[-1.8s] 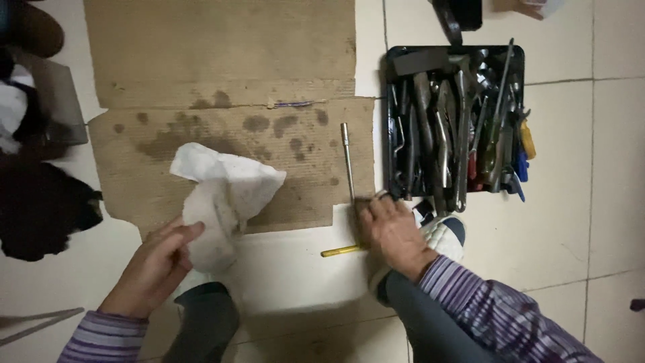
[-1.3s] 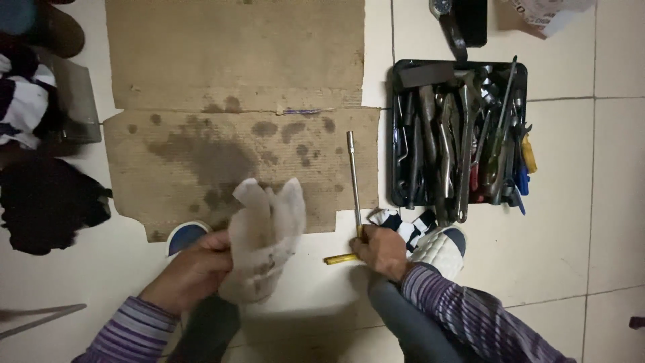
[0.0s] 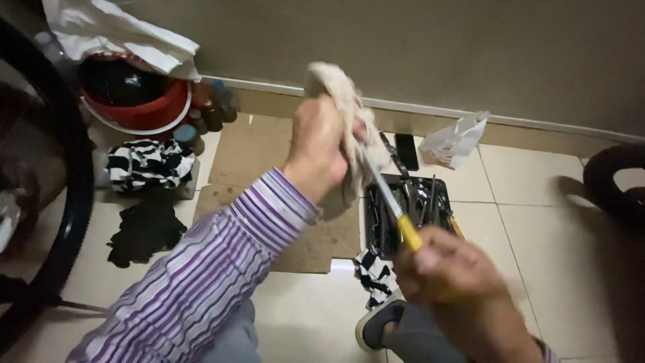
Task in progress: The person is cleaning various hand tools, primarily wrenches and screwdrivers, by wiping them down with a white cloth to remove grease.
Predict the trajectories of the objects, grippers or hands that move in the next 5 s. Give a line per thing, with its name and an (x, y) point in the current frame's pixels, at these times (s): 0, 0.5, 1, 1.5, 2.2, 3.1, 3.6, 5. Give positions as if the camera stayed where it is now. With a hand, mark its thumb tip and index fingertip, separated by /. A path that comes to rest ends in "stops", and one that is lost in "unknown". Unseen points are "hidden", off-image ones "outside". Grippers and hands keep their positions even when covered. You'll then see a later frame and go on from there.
white cloth: (348, 131) (360, 115) (378, 125) (408, 164) (421, 213) (415, 206) (404, 195) (400, 240)
yellow T-handle socket wrench: (395, 207) (389, 222) (420, 207) (487, 190) (547, 187) (565, 193) (554, 194) (524, 197)
left hand: (341, 98)/(351, 88) (340, 58)/(364, 79) (350, 65)/(388, 56) (396, 100)/(447, 111) (400, 166)/(386, 170) (393, 134)/(393, 132) (385, 110)/(386, 107) (372, 216)/(350, 224)
right hand: (416, 257)/(411, 262) (399, 268)/(412, 274) (441, 273)/(428, 273) (448, 217)/(431, 222) (482, 213)/(502, 230) (485, 219)/(502, 225) (486, 219)/(500, 226) (464, 214)/(480, 219)

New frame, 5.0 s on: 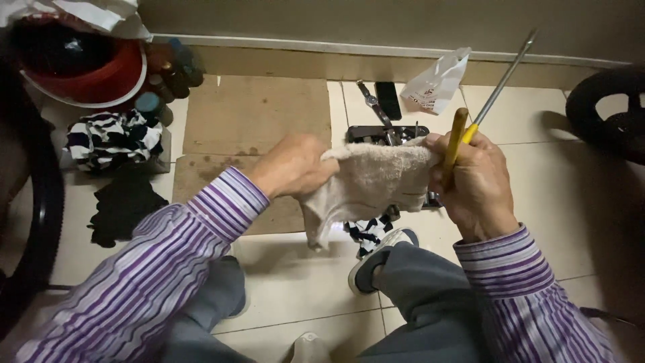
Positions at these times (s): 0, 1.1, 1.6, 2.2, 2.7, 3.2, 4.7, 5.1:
white cloth: (368, 182) (359, 161) (361, 163) (336, 155) (335, 125) (351, 112) (404, 173) (408, 198)
yellow T-handle socket wrench: (486, 107) (409, 115) (459, 102) (425, 103) (353, 146) (358, 132) (440, 103) (425, 94)
left hand: (338, 164)/(317, 177) (334, 129)/(349, 128) (334, 166)/(341, 151) (334, 116)/(329, 119) (297, 51)/(328, 75) (275, 61)/(349, 61) (377, 162)/(391, 103) (377, 199)/(395, 163)
right hand: (426, 138)/(444, 141) (388, 175)/(391, 158) (404, 170)/(408, 154) (384, 168)/(393, 162) (340, 202)/(364, 209) (346, 200)/(366, 208) (425, 158)/(424, 131) (443, 172)/(425, 141)

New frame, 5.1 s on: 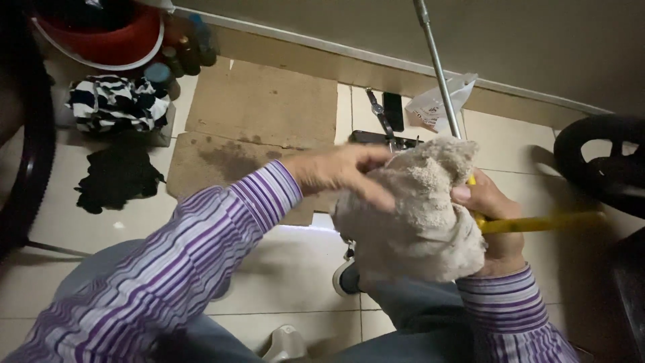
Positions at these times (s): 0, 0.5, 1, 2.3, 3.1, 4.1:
white cloth: (418, 212) (370, 196) (385, 192) (359, 180) (327, 135) (325, 135)
yellow T-handle socket wrench: (450, 113) (466, 136) (435, 141) (340, 221) (340, 220) (345, 228)
left hand: (392, 209)/(410, 175) (369, 179)/(388, 167) (386, 192)/(387, 156) (338, 163)/(349, 148) (302, 100)/(319, 111) (306, 108)/(334, 90)
right hand: (457, 192)/(440, 158) (445, 179)/(439, 183) (405, 196)/(418, 183) (343, 259)/(344, 252) (349, 264)/(334, 261) (350, 273)/(350, 263)

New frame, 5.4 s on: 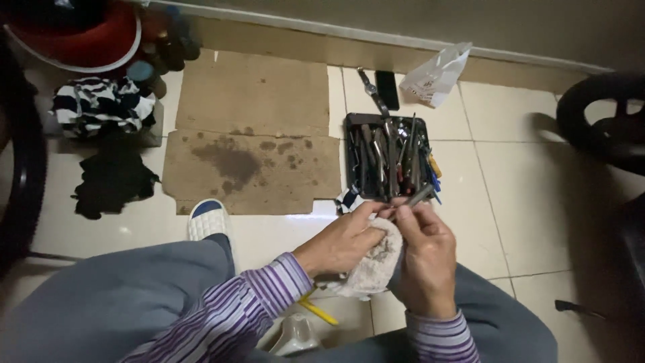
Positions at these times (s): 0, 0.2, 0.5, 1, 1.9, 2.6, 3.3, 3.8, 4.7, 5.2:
white cloth: (371, 262) (368, 267) (367, 267) (362, 282) (361, 270) (344, 236) (301, 228) (344, 245) (355, 246) (381, 226)
yellow T-handle socket wrench: (368, 247) (384, 230) (403, 223) (398, 225) (395, 221) (419, 216) (357, 219) (415, 201) (439, 209) (474, 212)
left hand: (379, 234)/(386, 216) (379, 245)/(381, 216) (367, 255)/(380, 226) (362, 268)/(363, 264) (365, 248)/(368, 247) (327, 225)/(338, 220) (309, 214)/(307, 217) (341, 240)/(344, 229) (365, 238)/(347, 220) (378, 212)/(391, 196)
right hand: (403, 210)/(393, 203) (427, 193)/(418, 191) (449, 188)/(449, 190) (439, 184)/(434, 185) (413, 196)/(409, 203) (433, 202)/(424, 203) (351, 218)/(347, 228) (439, 194)/(427, 196) (447, 204)/(441, 204) (545, 189)/(533, 188)

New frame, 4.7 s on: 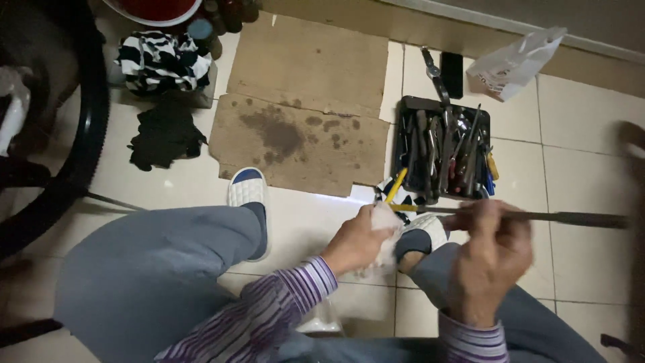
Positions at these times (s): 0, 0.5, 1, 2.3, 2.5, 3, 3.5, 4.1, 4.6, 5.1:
white cloth: (381, 237) (412, 223) (444, 184) (293, 178) (302, 177) (301, 177) (301, 171) (307, 167) (307, 176) (307, 172)
yellow T-handle socket wrench: (484, 213) (535, 231) (597, 164) (336, 82) (327, 79) (324, 73) (331, 62) stops
left hand: (392, 230)/(374, 208) (410, 208)/(425, 191) (435, 175)/(467, 146) (311, 168)/(302, 176) (312, 164)/(303, 166) (306, 171)/(306, 177) (300, 160)/(300, 172) (299, 151)/(304, 165) (300, 155)/(300, 173) (300, 156)/(304, 170)
right hand: (491, 204)/(484, 203) (628, 201)/(611, 197) outside (339, 106)/(339, 114) (330, 104)/(330, 107) (319, 107)/(322, 111) (413, 120)/(421, 121) (395, 159)/(401, 163) (420, 147)/(429, 147) (422, 143)/(434, 141)

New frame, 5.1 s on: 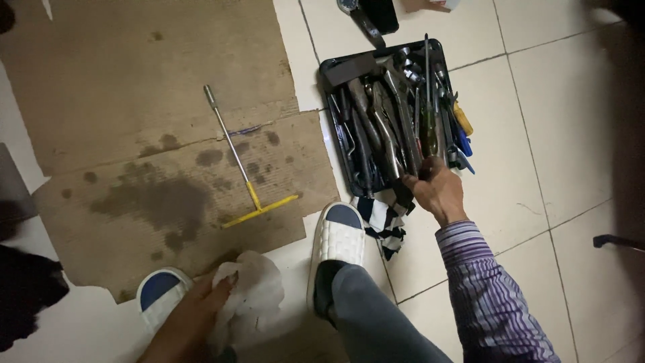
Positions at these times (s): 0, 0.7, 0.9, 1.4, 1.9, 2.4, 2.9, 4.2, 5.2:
white cloth: (247, 297) (248, 296) (244, 289) (231, 266) (230, 187) (236, 212) (255, 249) (265, 204) (171, 172)
large adjustable wrench: (404, 121) (407, 121) (409, 119) (419, 113) (274, 165) (244, 195) (270, 232) (286, 172) (242, 188)
left hand: (226, 281)/(240, 280) (223, 275)/(224, 282) (211, 275)/(232, 277) (227, 249)/(246, 231) (200, 174)/(239, 161) (224, 201)/(243, 188) (253, 245)/(264, 221) (250, 208)/(265, 192) (167, 165)/(182, 149)
right hand: (408, 180)/(423, 165) (404, 185)/(419, 178) (412, 189)/(417, 175) (420, 152)/(425, 161) (300, 236)/(293, 229) (295, 203)/(279, 185) (283, 214)/(249, 189) (290, 225)/(293, 225) (251, 260)/(250, 245)

